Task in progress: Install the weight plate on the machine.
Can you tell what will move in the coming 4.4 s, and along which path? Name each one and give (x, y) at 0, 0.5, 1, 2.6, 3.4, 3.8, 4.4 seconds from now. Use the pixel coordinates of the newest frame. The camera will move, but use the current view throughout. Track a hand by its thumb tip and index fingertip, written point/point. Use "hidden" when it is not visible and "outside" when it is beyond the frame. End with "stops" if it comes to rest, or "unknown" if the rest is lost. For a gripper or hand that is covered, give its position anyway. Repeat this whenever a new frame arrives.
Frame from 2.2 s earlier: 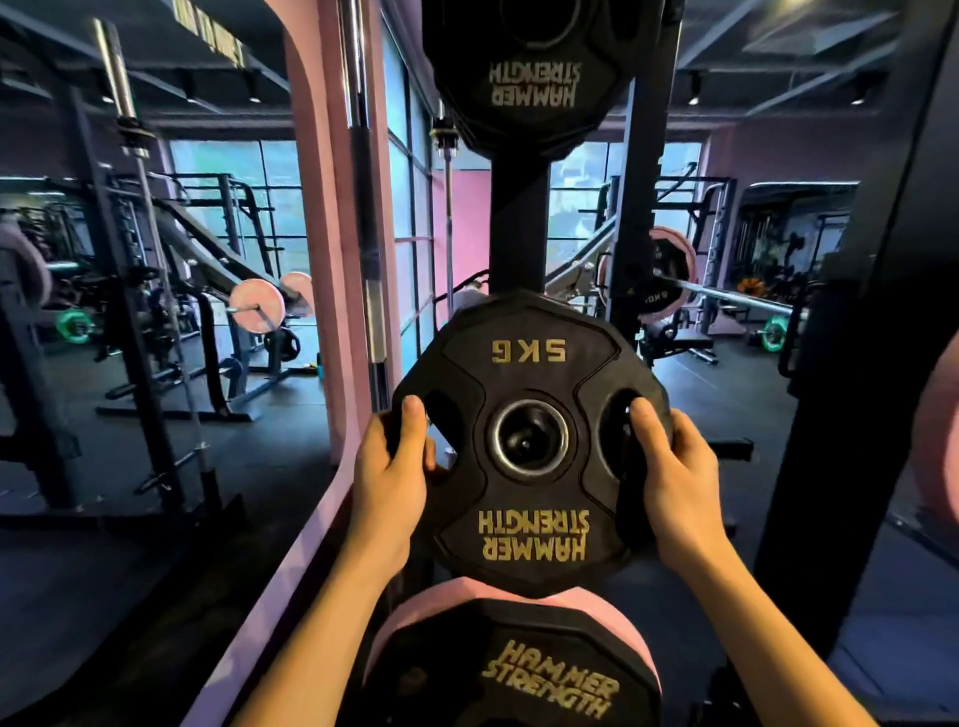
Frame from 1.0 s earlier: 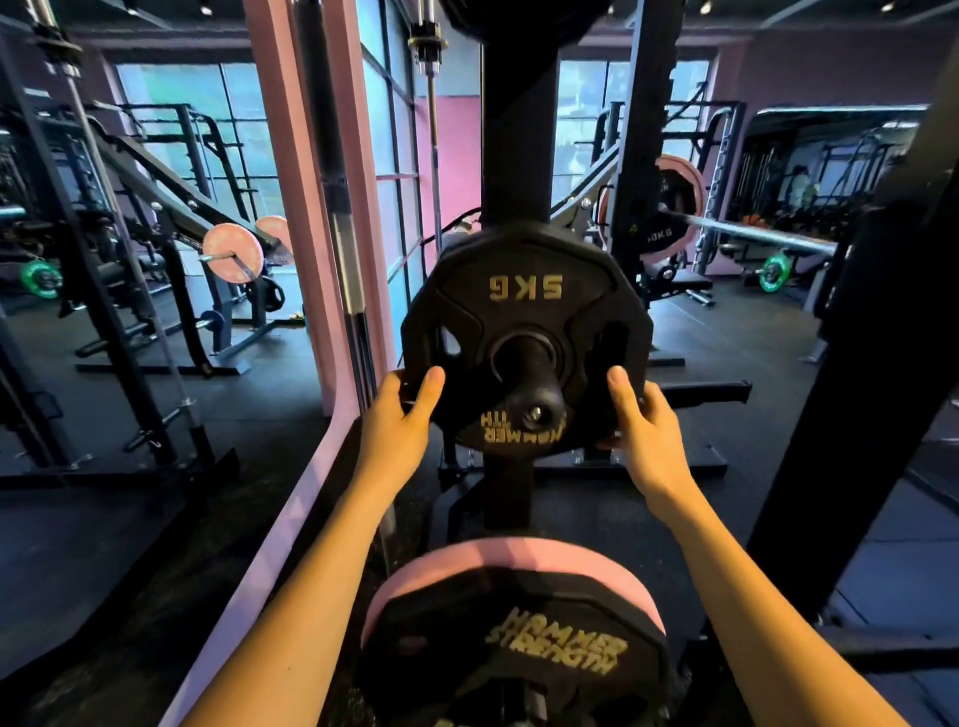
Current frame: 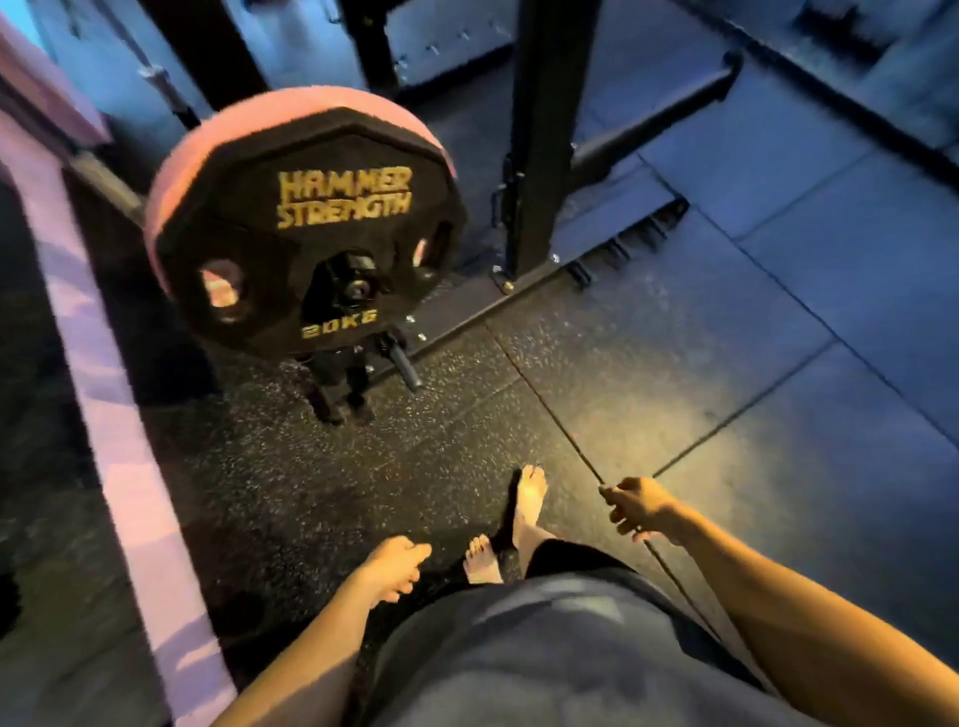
left hand: (429, 550)/(423, 567) (595, 488)/(589, 499) (846, 455)/(850, 461) outside (858, 10)/(856, 27) outside (637, 51)/(640, 48)
right hand: (610, 492)/(616, 510) (811, 631)/(815, 661) outside outside outside outside (578, 20)/(584, 16)

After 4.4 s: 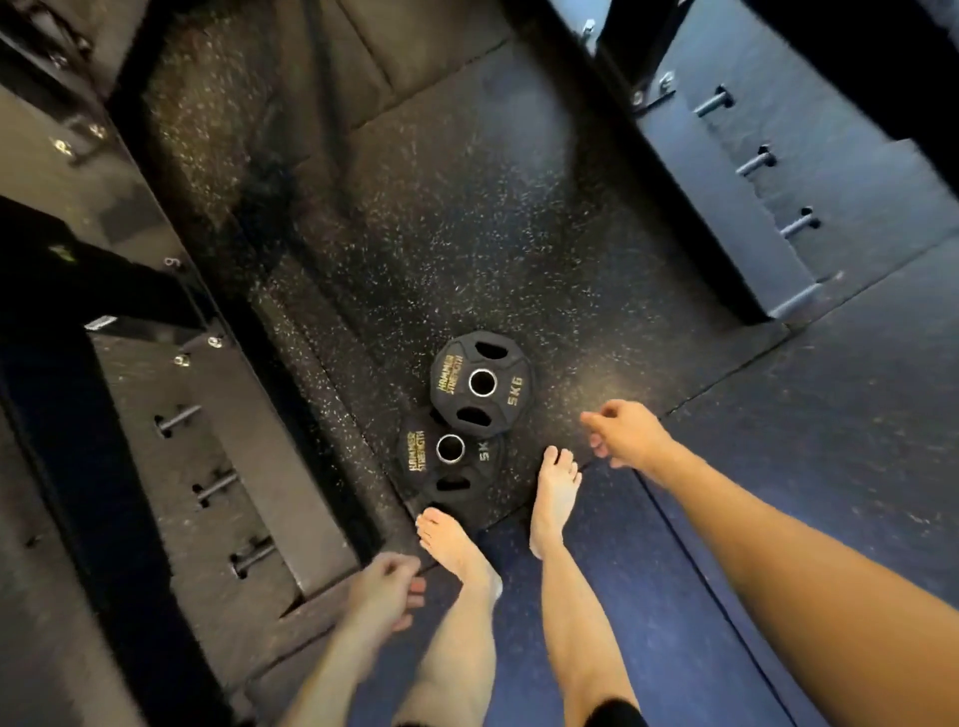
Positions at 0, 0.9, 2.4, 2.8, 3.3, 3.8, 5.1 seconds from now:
left hand: (416, 551)/(423, 561) (469, 418)/(441, 424) unknown
right hand: (575, 411)/(583, 429) (497, 348)/(502, 340) unknown

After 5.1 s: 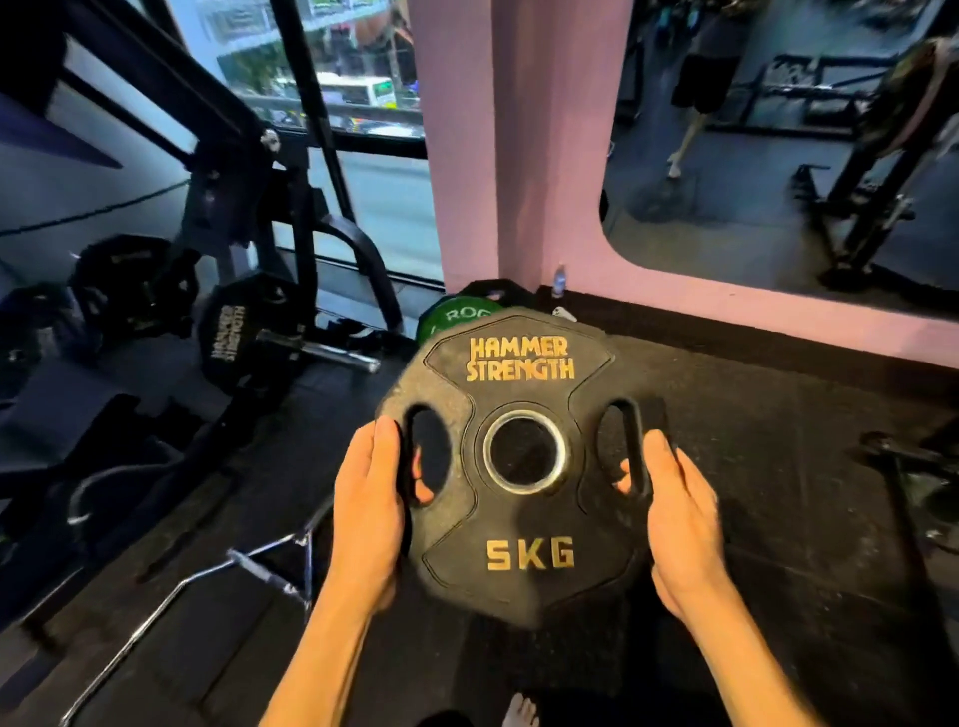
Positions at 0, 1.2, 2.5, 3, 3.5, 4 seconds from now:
black 5 kg weight plate: (523, 453) (653, 170) outside outside outside outside
left hand: (390, 422)/(416, 450) (605, 100)/(609, 113) outside outside outside outside
right hand: (652, 433)/(617, 454) (700, 137)/(678, 156) outside outside outside outside

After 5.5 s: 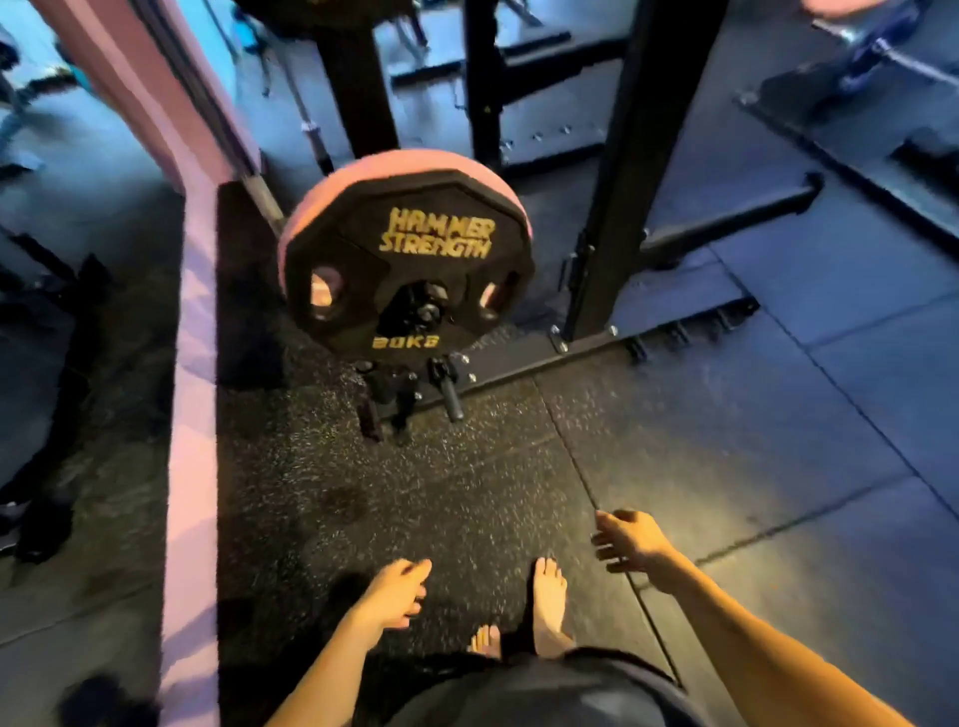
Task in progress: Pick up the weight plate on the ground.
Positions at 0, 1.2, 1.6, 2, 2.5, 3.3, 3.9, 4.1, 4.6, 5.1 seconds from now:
left hand: (427, 569)/(423, 588) (926, 647)/(922, 662) outside outside unknown
right hand: (600, 526)/(605, 545) outside outside outside outside outside outside (889, 63)/(900, 57) (720, 122)/(724, 123) (643, 236)/(633, 238)

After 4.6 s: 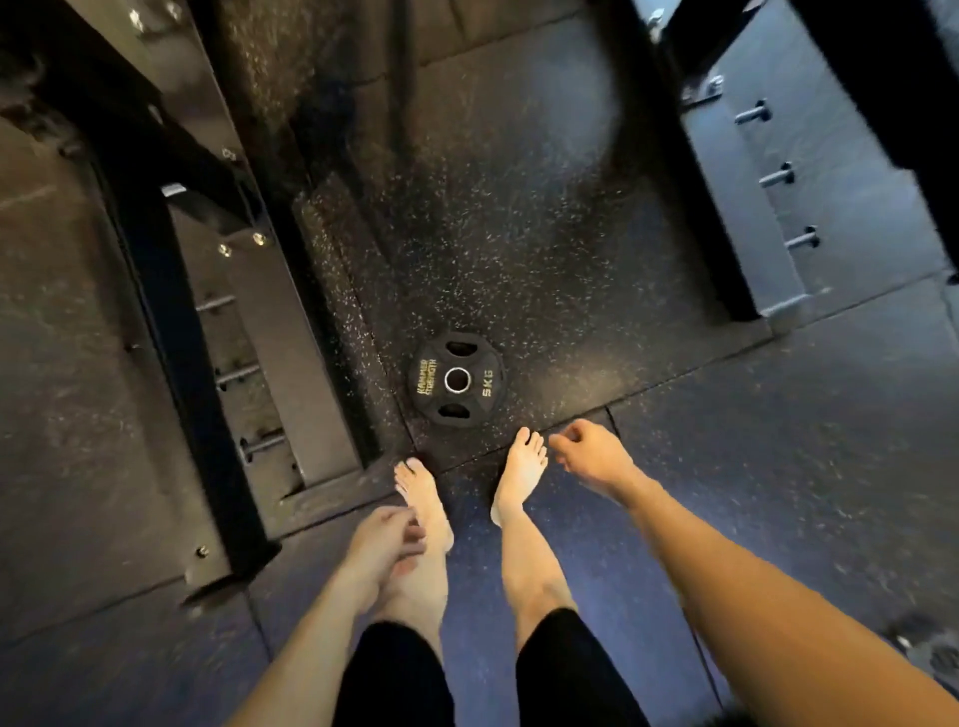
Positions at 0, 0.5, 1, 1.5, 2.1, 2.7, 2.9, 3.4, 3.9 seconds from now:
black 5 kg weight plate: (457, 379) (458, 380) (465, 387) (473, 388) (400, 362) hidden hidden hidden hidden
left hand: (415, 503)/(421, 510) (449, 418)/(444, 427) (444, 409)/(426, 417) (425, 388)/(420, 375) (132, 418)/(170, 392) unknown
right hand: (542, 426)/(550, 441) (466, 339)/(475, 328) (472, 347)/(478, 339) (506, 373)/(508, 380) (578, 268)/(555, 305) unknown

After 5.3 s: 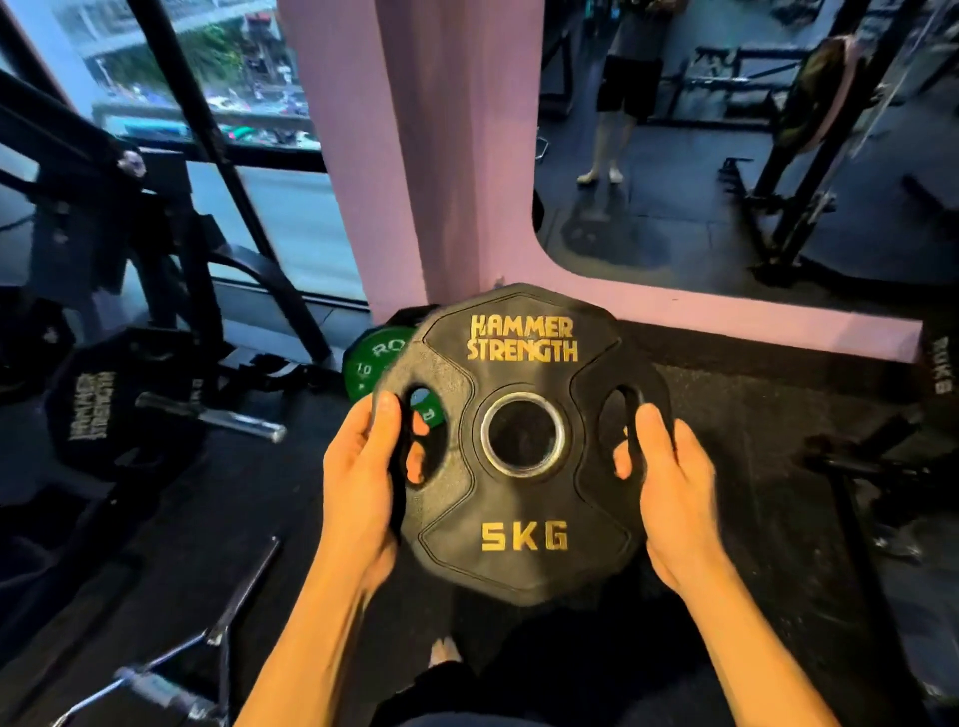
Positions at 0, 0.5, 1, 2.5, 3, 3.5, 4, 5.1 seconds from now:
black 5 kg weight plate: (523, 435) (523, 210) (608, 141) outside outside outside outside outside
left hand: (397, 393)/(424, 408) (460, 173)/(471, 182) (566, 104)/(570, 127) outside outside outside outside outside
right hand: (649, 405)/(623, 451) (597, 192)/(585, 225) (666, 142)/(651, 169) outside outside outside outside outside

